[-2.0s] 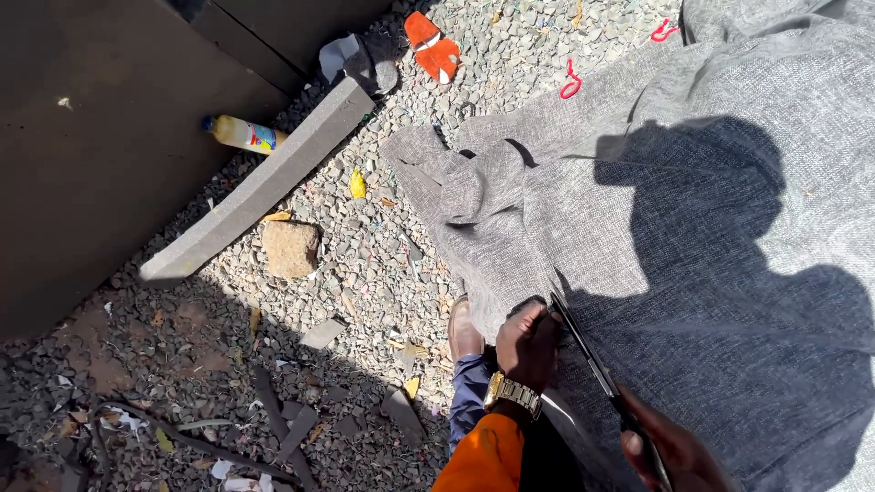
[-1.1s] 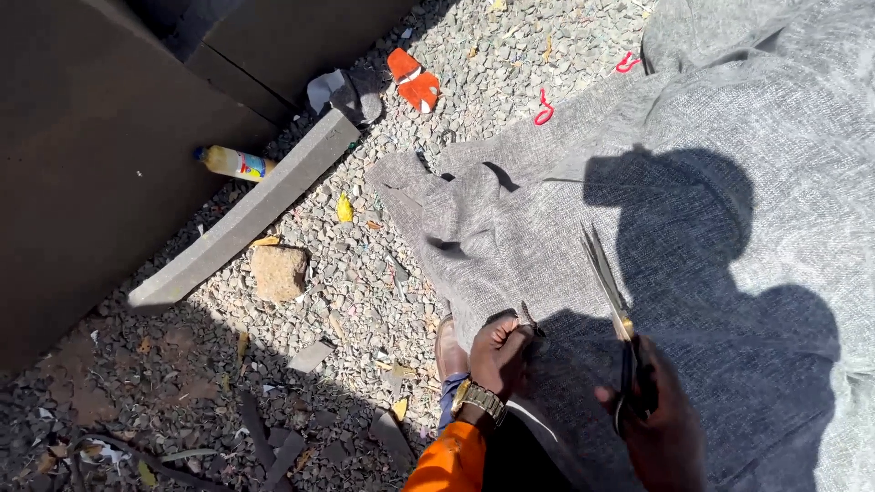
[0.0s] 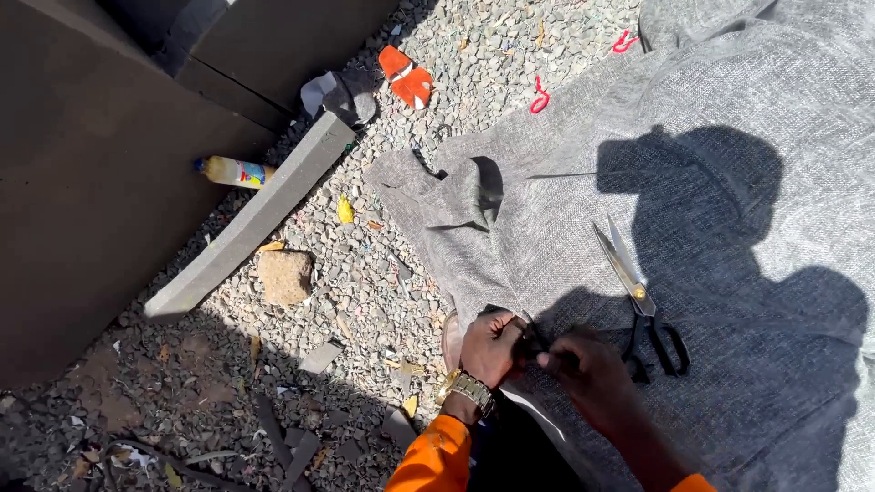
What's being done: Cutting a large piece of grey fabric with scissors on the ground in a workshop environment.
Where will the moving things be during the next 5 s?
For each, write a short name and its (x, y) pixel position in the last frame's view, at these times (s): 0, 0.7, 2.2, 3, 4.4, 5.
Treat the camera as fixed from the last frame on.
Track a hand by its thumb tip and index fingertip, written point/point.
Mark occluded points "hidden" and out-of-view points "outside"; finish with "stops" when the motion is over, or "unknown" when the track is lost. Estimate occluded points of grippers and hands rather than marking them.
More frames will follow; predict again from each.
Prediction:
large grey fabric: (670, 253) (657, 240) (642, 193) (635, 203) (663, 220) (683, 228)
black cord: (539, 344) (541, 343) (519, 306) (523, 366) (581, 398) (646, 350)
left hand: (516, 314)/(512, 321) (485, 272)/(478, 264) (385, 172)/(389, 182) (369, 168)/(371, 177) (414, 182)/(416, 190) (435, 192)/(430, 216)
right hand: (536, 355)/(562, 371) (547, 388)/(567, 394) (515, 337)/(514, 336) (527, 350)/(550, 364) (673, 342)/(687, 354) (548, 308)/(563, 291)

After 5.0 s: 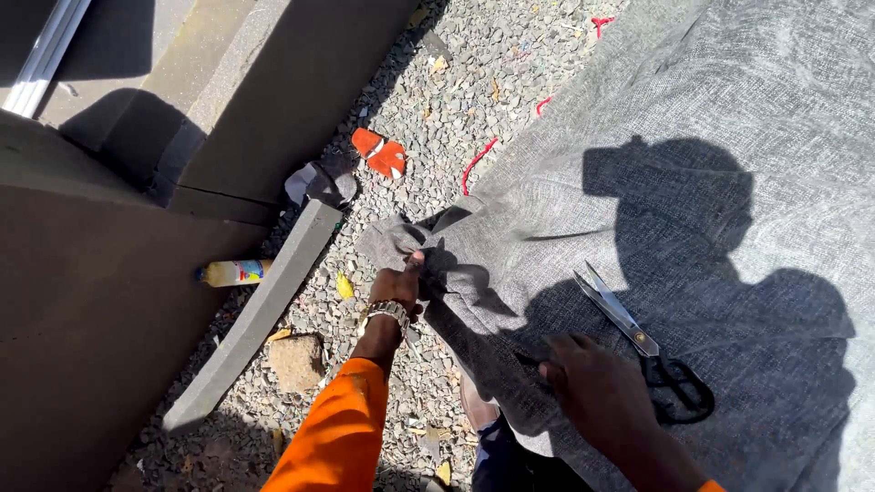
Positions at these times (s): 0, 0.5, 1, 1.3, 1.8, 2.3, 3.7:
large grey fabric: (663, 260) (656, 264) (644, 255) (634, 242) (634, 229) (632, 233) (633, 225)
black cord: (654, 396) (630, 378) (605, 401) (578, 361) (589, 368) (596, 373) (580, 304)
left hand: (422, 267)/(421, 290) (457, 298)/(463, 316) (457, 284)/(439, 293) (455, 265)/(451, 281) (430, 254)/(428, 268) (336, 268)/(347, 255) (451, 319)/(452, 319)
right hand: (549, 368)/(561, 347) (511, 351)/(508, 353) (524, 443)/(548, 450) (475, 336)/(462, 376) unknown

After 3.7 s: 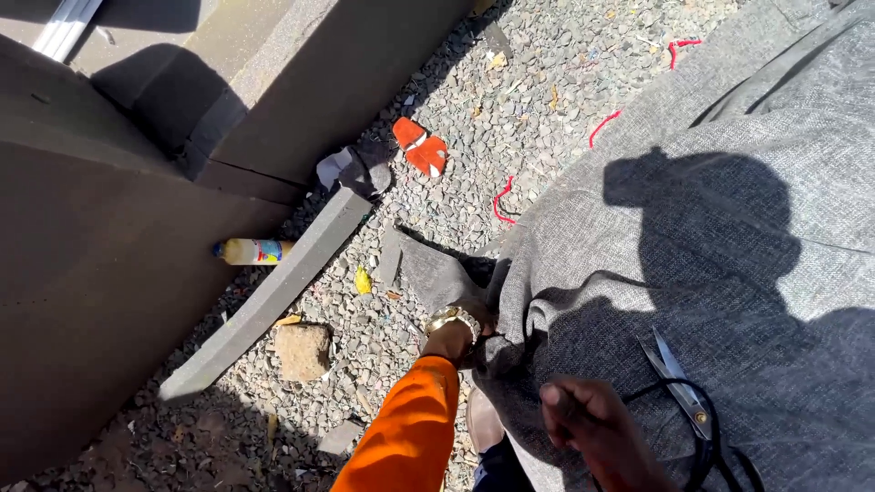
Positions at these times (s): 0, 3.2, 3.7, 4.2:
large grey fabric: (690, 273) (683, 267) (695, 288) (736, 309)
black cord: (663, 387) hidden hidden (619, 484)
left hand: (473, 335)/(473, 335) (395, 258)/(406, 259) (409, 244)/(416, 251) (498, 359)/(485, 343)

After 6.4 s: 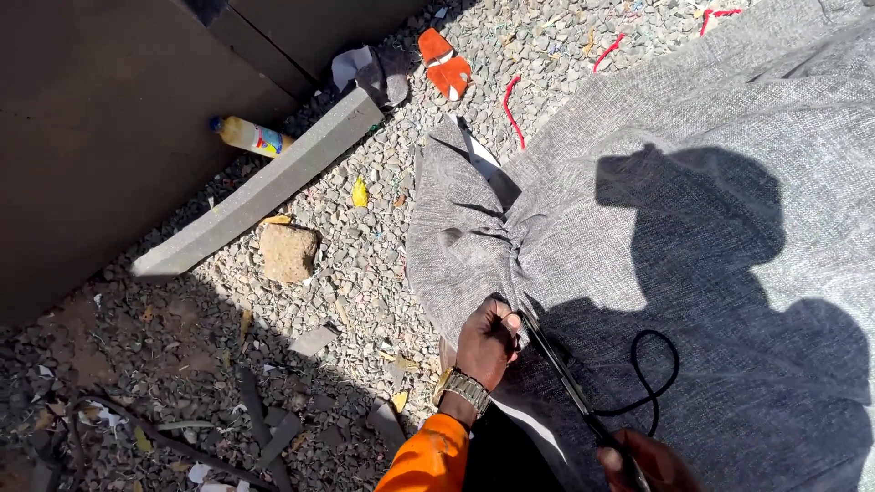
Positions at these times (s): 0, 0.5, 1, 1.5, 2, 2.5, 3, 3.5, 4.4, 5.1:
black-handled tailor's scissors: (581, 402) (566, 387) (589, 430) (571, 410) (565, 407) (573, 407) (574, 406) (576, 391) (549, 389) (565, 389)
large grey fabric: (667, 254) (677, 266) (687, 276) (677, 271) (670, 271) (669, 272) (664, 274) (657, 272) (641, 273) (644, 267)
left hand: (512, 326)/(512, 326) (516, 312)/(509, 325) (509, 315)/(502, 327) (511, 314)/(505, 327) (510, 314)/(501, 328) (512, 323)/(509, 320) (518, 316)/(508, 328) (518, 322)/(502, 319) (516, 324)/(504, 328) (519, 307)/(510, 318)
right hand: (600, 453)/(604, 466) (576, 450)/(578, 443) (617, 491)/(606, 489) (596, 457)/(580, 468) (589, 455)/(577, 464) (601, 446)/(587, 460) (601, 457)/(588, 464) (597, 452)/(605, 451) (562, 443)/(570, 440) (602, 417)/(591, 447)

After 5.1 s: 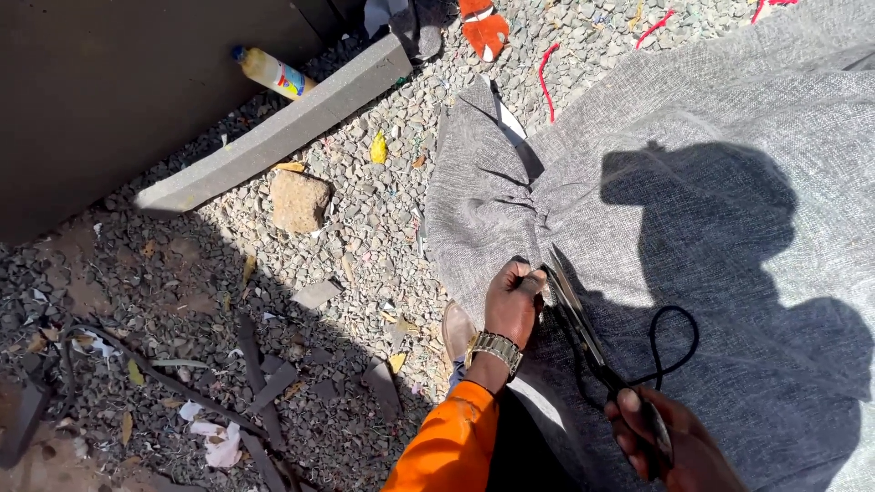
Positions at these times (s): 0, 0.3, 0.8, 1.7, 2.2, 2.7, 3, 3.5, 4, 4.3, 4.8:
black-handled tailor's scissors: (596, 355) (590, 352) (581, 354) (572, 344) (615, 329) (584, 348) (582, 347) (571, 345) (564, 330) (577, 329) (581, 330)
large grey fabric: (684, 246) (682, 246) (686, 253) (684, 261) (686, 260) (674, 257) (678, 261) (670, 259) (666, 260) stops
left hand: (545, 275)/(536, 286) (537, 271)/(536, 283) (534, 283)/(522, 297) (530, 280)/(516, 299) (524, 283)/(514, 293) (524, 258)/(524, 267) (525, 258)/(511, 283) (525, 264)/(510, 287) (528, 264)/(513, 285) (541, 268)/(540, 264) (530, 269)/(530, 281)
right hand: (626, 388)/(608, 417) (618, 382)/(604, 409) (596, 399)/(598, 420) (574, 375)/(599, 413) (624, 395)/(625, 413) (610, 388)/(596, 407) (612, 389)/(592, 410) (592, 386)/(579, 408) (563, 380)/(581, 410) (590, 384)/(613, 409) (601, 369)/(618, 409)

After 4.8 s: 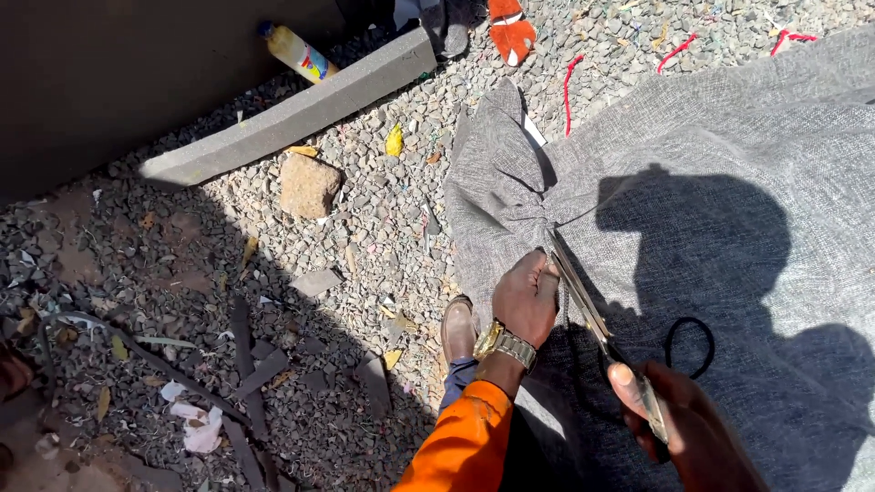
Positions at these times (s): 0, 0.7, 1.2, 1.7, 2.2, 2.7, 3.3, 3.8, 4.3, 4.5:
black-handled tailor's scissors: (600, 331) (612, 355) (601, 352) (592, 353) (574, 322) (589, 337) (590, 325) (598, 342) (633, 280) (633, 277)
large grey fabric: (690, 262) (711, 251) (711, 269) (711, 275) (697, 273) (698, 274) (694, 262) (699, 254) stops
left hand: (550, 266)/(547, 279) (540, 259)/(538, 259) (542, 266)/(544, 265) (542, 270)/(538, 274) (543, 270)/(537, 274) (548, 273)/(532, 280) (539, 285)/(538, 263) (533, 245)/(522, 250) (527, 259)/(525, 268) (530, 258)/(530, 268)
right hand: (620, 371)/(634, 415) (647, 396)/(628, 418) (625, 376)/(605, 413) (611, 373)/(593, 407) (581, 351)/(594, 396) (586, 382)/(609, 408) (613, 349)/(605, 392) (619, 383)/(628, 422) (612, 337)/(654, 318) (635, 326)/(648, 297)

